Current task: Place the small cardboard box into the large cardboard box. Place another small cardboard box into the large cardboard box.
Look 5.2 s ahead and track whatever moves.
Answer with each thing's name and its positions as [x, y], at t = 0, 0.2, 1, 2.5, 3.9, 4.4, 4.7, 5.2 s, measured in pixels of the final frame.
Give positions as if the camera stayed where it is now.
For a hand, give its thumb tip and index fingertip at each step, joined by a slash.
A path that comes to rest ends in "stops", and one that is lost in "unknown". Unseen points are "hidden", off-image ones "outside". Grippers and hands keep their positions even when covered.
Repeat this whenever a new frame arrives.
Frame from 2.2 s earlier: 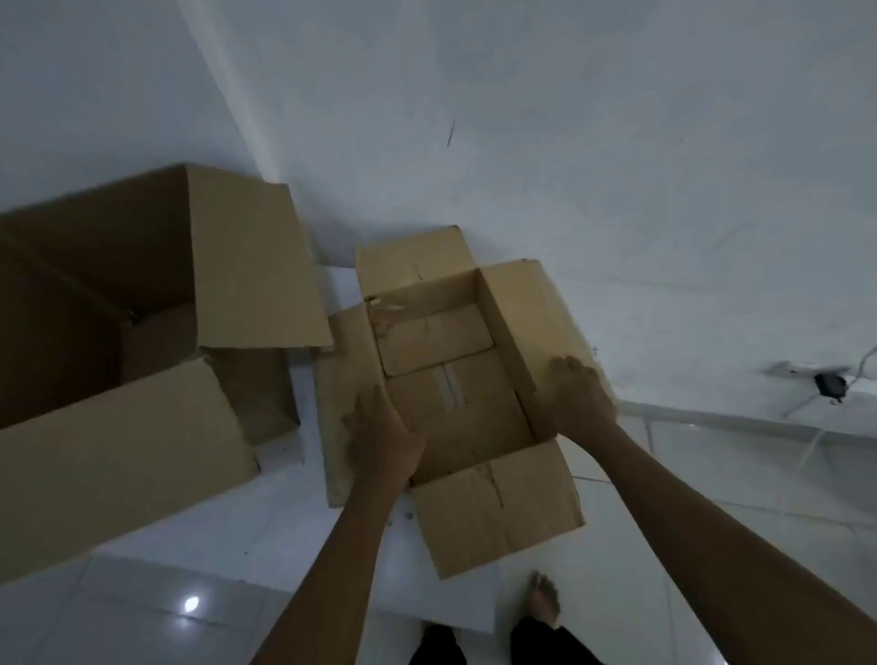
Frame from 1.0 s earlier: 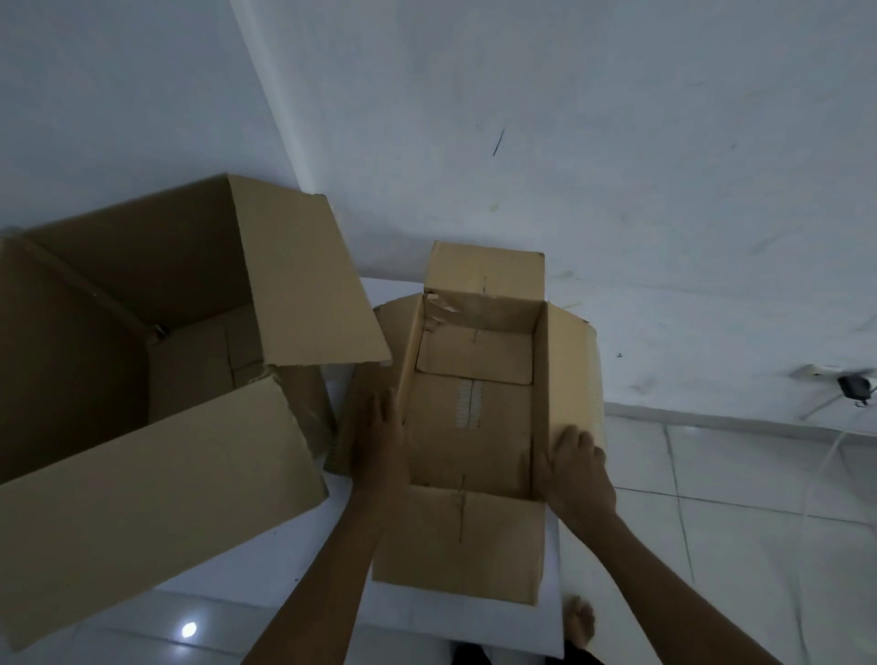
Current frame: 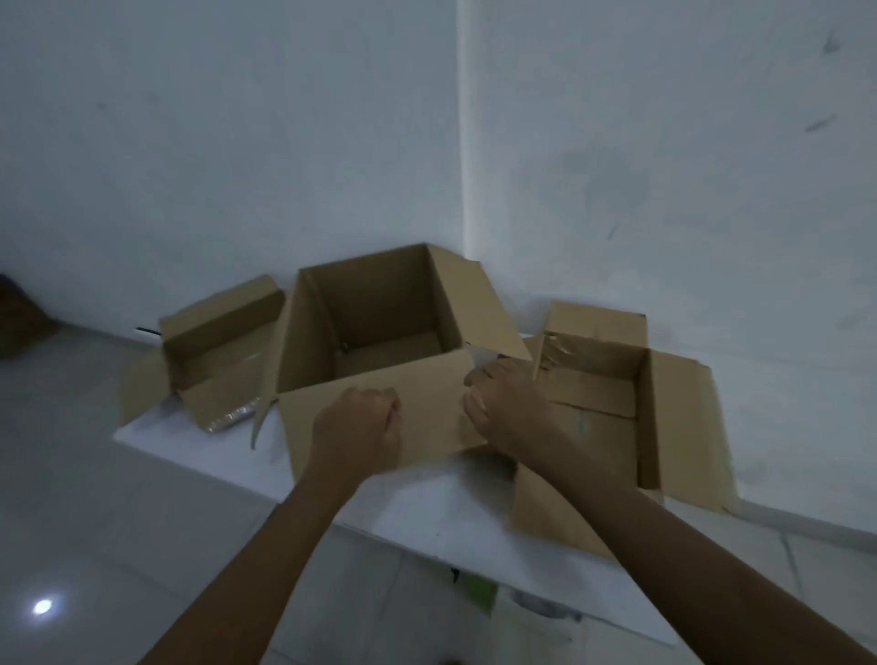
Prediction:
large cardboard box: [381, 350] [382, 342] [381, 362] [410, 348] stops
small cardboard box with printed tape: [222, 359] [222, 359] [222, 359] [209, 342] [220, 340] [234, 332] [211, 324] [203, 325]
left hand: [395, 404]/[392, 414] [328, 365]/[326, 370] [272, 369]/[279, 319] [173, 394]/[187, 393] [181, 384]/[189, 386] [206, 376]/[217, 384] [156, 351]/[167, 342] [151, 340]/[148, 332]
right hand: [469, 393]/[472, 387] [450, 343]/[461, 347] [425, 365]/[438, 351] [181, 360]/[192, 362] [228, 383]/[252, 375] [258, 378]/[279, 369] [242, 386]/[251, 393] [240, 378]/[246, 375]

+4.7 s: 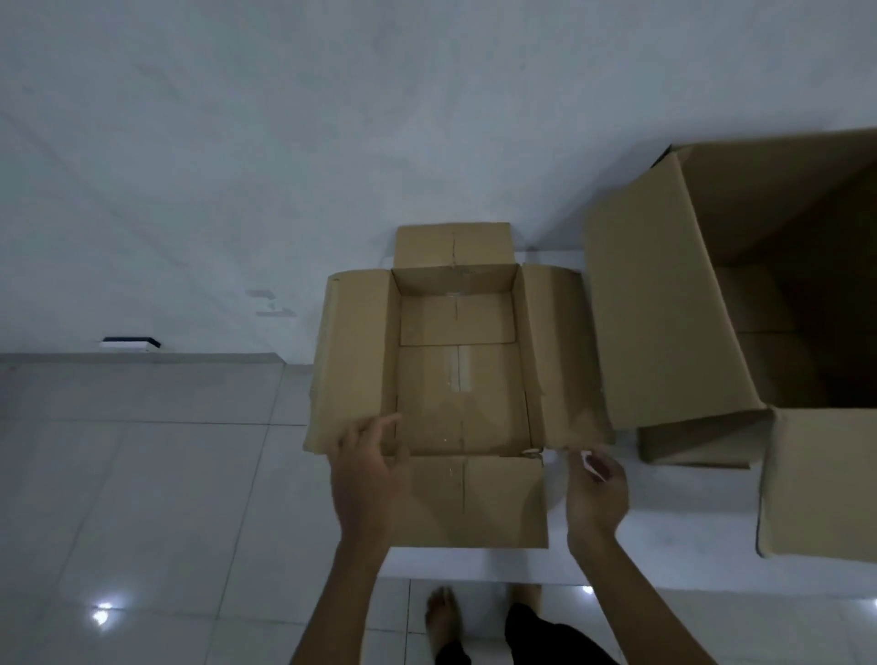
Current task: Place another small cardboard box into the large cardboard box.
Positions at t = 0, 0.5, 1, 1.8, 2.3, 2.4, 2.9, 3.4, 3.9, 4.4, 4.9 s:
small cardboard box with printed tape: [462, 363] [451, 368] [439, 372] [437, 371] [563, 298] [669, 291] outside outside outside [842, 306] [797, 327]
left hand: [400, 442]/[396, 415] [337, 413]/[303, 393] [371, 385]/[368, 362] [335, 360]/[348, 352] [398, 270]/[432, 268] [490, 249]/[523, 242] outside outside [823, 243]/[799, 264] [730, 323]/[726, 309] [748, 352]/[711, 306]
right hand: [571, 450]/[579, 453] [576, 443]/[582, 436] [498, 439]/[512, 424] [539, 351]/[529, 366] [796, 263]/[795, 291] outside outside outside outside outside outside

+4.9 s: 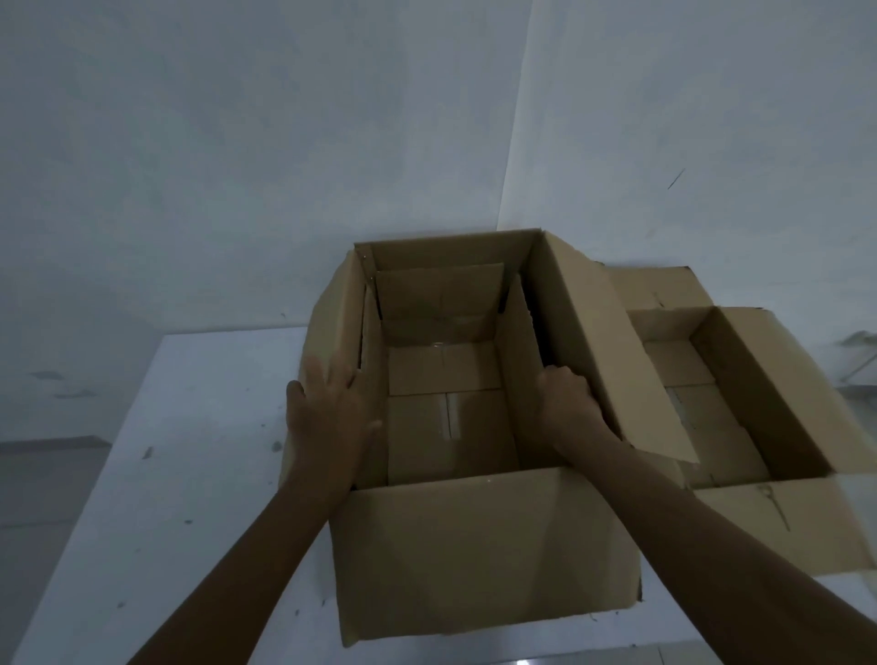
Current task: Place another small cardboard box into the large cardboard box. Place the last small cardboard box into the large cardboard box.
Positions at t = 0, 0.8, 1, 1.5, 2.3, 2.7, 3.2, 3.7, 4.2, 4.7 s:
small cardboard box: [713, 404] [713, 404] [713, 404] [713, 404] [757, 405] [753, 405] [780, 421] outside [836, 299] [511, 286]
small cardboard box with printed tape: [447, 398] [472, 361] stops
left hand: [380, 425]/[347, 384] [805, 652]/[760, 592] [830, 663]/[777, 596] [700, 489]/[671, 497] [734, 472]/[711, 462] [744, 405]/[701, 376] [745, 417]/[725, 401] outside outside/[812, 212] [357, 238]/[372, 215]
right hand: [559, 406]/[549, 401] [859, 596]/[846, 587] outside outside/[865, 510] outside [857, 391]/[840, 372] outside outside outside [715, 235]/[689, 241]

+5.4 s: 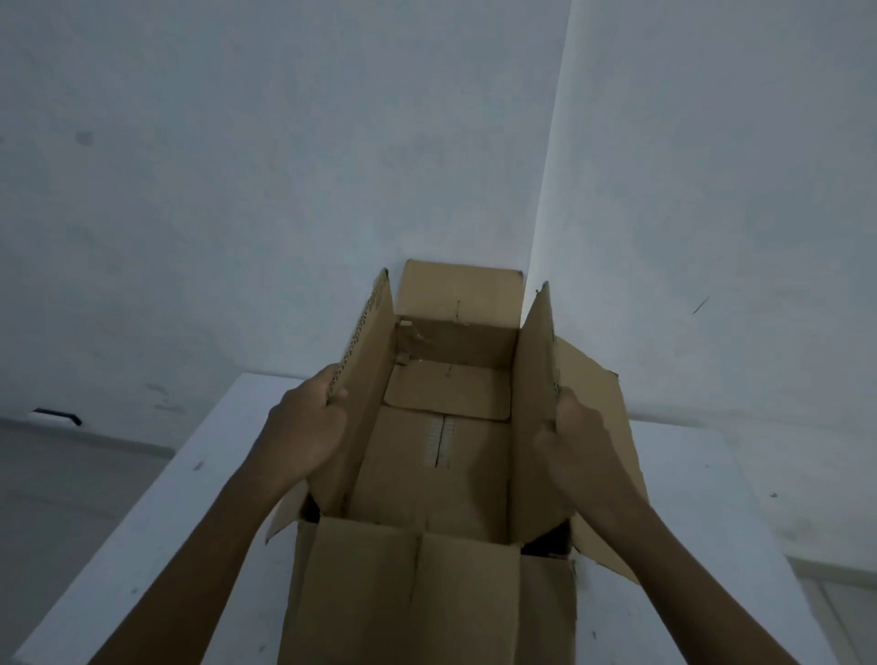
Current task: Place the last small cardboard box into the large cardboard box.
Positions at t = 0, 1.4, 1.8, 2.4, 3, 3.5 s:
small cardboard box: [441, 432] hidden [455, 467] stops
large cardboard box: [445, 535] [445, 535] [445, 535] [454, 481] [667, 548] [831, 512]

